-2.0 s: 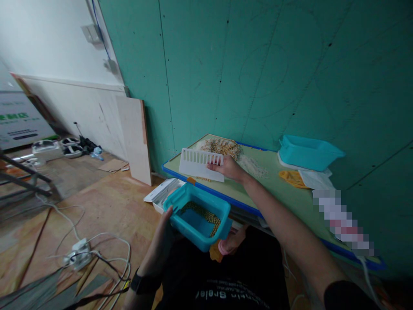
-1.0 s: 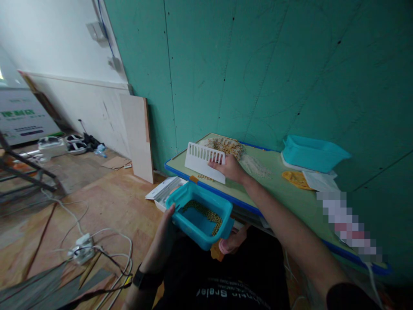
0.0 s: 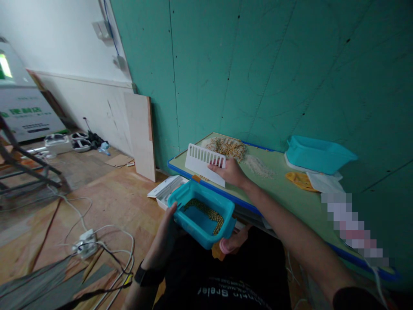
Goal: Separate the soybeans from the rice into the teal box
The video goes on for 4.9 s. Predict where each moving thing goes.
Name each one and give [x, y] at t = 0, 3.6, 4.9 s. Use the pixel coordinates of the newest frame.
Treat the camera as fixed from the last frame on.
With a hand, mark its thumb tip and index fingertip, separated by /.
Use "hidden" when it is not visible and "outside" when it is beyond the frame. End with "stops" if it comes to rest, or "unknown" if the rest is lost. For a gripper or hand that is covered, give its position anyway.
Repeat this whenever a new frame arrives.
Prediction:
white slotted plastic scraper: [206, 165] [214, 163] [209, 168]
right hand: [208, 167]/[209, 169] [218, 163]/[220, 160] [213, 169]/[213, 165]

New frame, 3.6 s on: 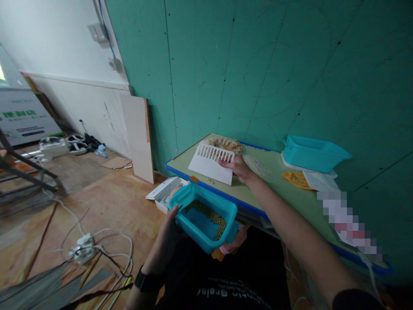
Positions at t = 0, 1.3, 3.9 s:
white slotted plastic scraper: [212, 164] [207, 169] [214, 183]
right hand: [215, 164]/[218, 160] [210, 170]/[211, 166] [232, 196]/[222, 191]

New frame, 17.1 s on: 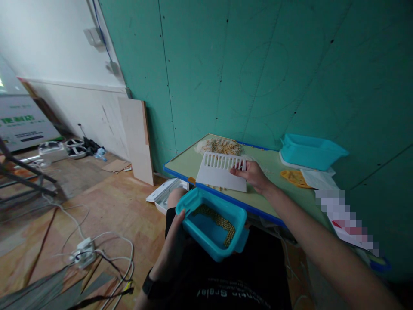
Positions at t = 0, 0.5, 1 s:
right hand: [227, 171]/[230, 170] [224, 179]/[224, 174] [223, 178]/[223, 172]

